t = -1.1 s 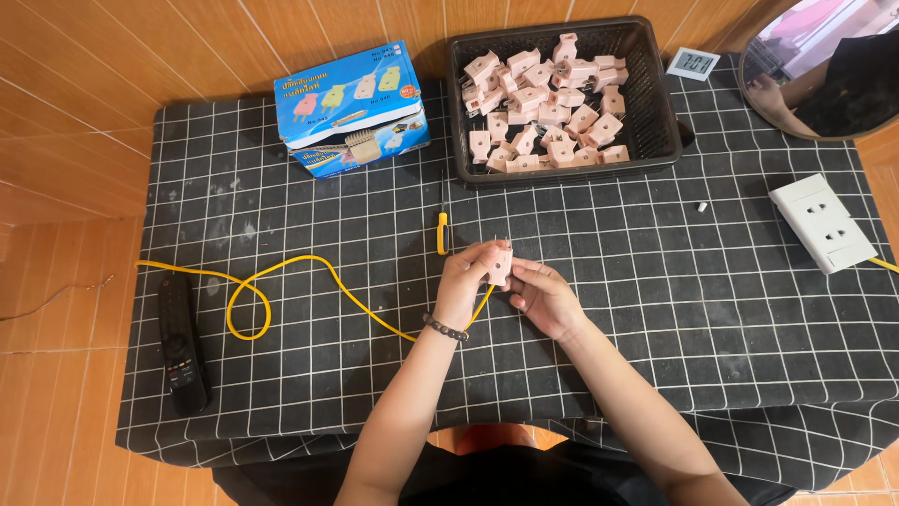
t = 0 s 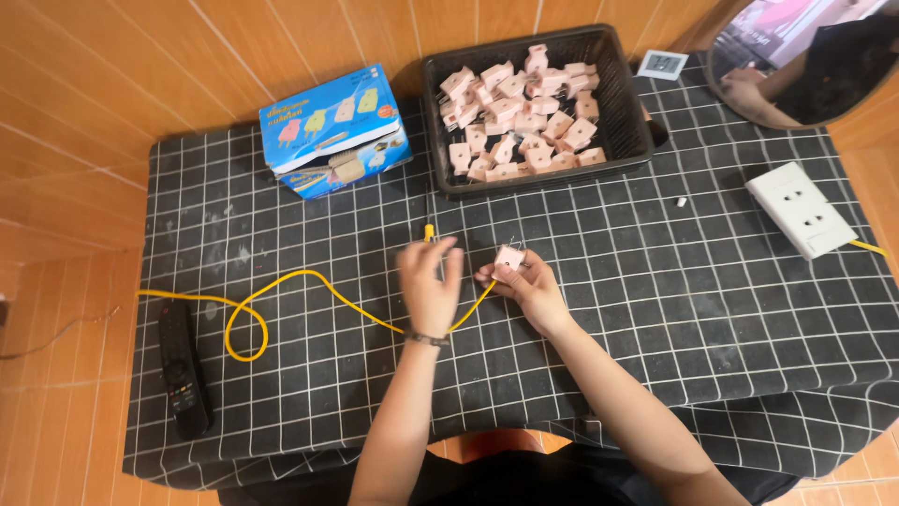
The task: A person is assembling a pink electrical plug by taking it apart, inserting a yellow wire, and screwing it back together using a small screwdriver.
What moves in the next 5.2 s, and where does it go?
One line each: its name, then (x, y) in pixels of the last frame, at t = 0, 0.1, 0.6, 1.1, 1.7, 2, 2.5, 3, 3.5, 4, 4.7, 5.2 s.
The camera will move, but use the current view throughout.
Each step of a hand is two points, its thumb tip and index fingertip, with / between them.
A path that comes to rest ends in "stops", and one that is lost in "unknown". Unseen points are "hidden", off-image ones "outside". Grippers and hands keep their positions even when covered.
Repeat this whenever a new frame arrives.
small yellow screwdriver: (428, 232) (428, 232) (417, 266) (451, 334) (469, 317) (466, 317) (467, 317) (472, 317) (480, 298) (482, 298) (479, 291) (472, 291)
left hand: (456, 248)/(454, 238) (439, 250)/(432, 234) (399, 280)/(401, 269) (455, 338)/(450, 327) (471, 322)/(464, 311) (465, 320)/(462, 312) (465, 326)/(465, 313) (473, 327)/(473, 315) (507, 301)/(489, 284) (499, 301)/(502, 287) (492, 296)/(494, 279) (484, 291)/(475, 269)

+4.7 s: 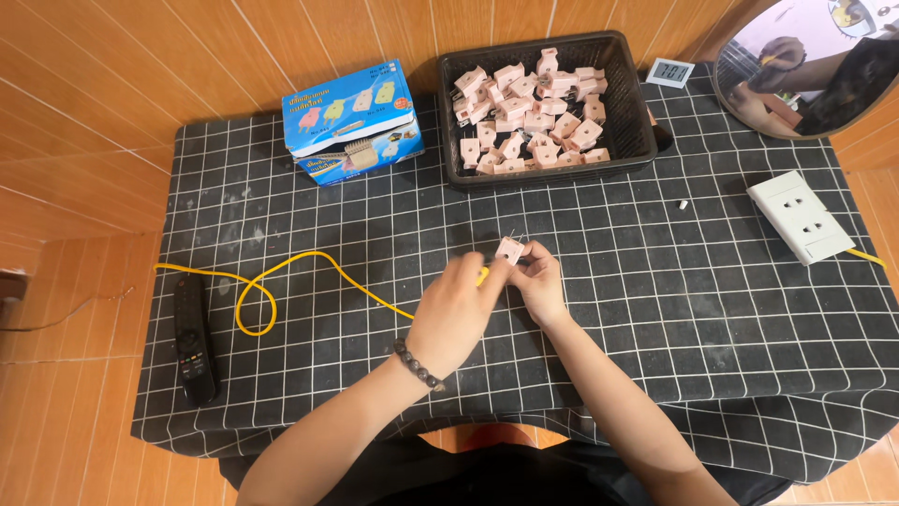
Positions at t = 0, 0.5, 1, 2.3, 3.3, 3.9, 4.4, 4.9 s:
small yellow screwdriver: (483, 274) (476, 274) (480, 275) (485, 271) hidden hidden (483, 274) (434, 237)
left hand: (495, 279)/(498, 264) (487, 274)/(480, 253) (496, 278)/(495, 266) (518, 278)/(510, 235) (512, 279)/(509, 256) (496, 285)/(503, 271) (487, 283)/(471, 289) (434, 246)/(435, 222)

